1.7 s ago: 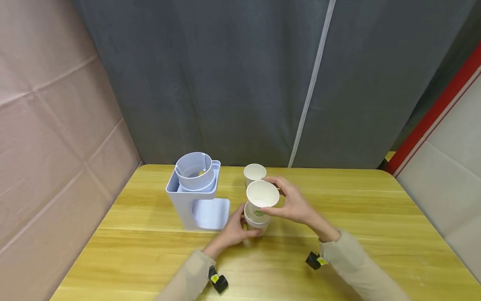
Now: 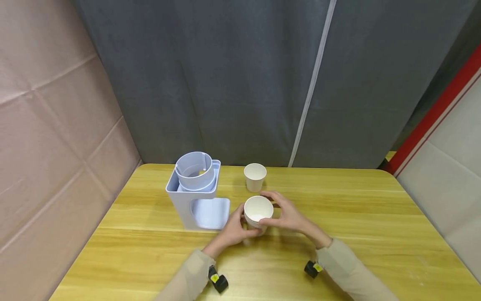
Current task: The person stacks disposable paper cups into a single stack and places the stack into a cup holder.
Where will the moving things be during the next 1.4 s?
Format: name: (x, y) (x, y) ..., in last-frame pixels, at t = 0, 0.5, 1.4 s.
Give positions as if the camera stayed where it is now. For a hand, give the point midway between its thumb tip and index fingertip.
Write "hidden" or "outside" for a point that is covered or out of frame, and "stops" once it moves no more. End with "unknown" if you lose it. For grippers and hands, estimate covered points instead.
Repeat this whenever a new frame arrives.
right hand: (259, 209) (269, 193) (265, 171)

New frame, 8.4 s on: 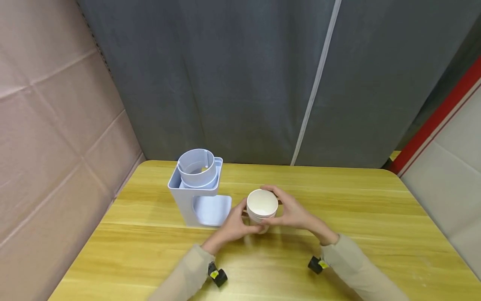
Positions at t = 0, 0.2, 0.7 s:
white paper cup with green print: (262, 210) (262, 206) (262, 196)
white paper cup: (262, 205) (262, 201) (262, 190)
stack of white paper cups: (261, 216) (261, 212) (261, 201)
left hand: (261, 213) (260, 210) (261, 201)
right hand: (262, 206) (262, 201) (262, 191)

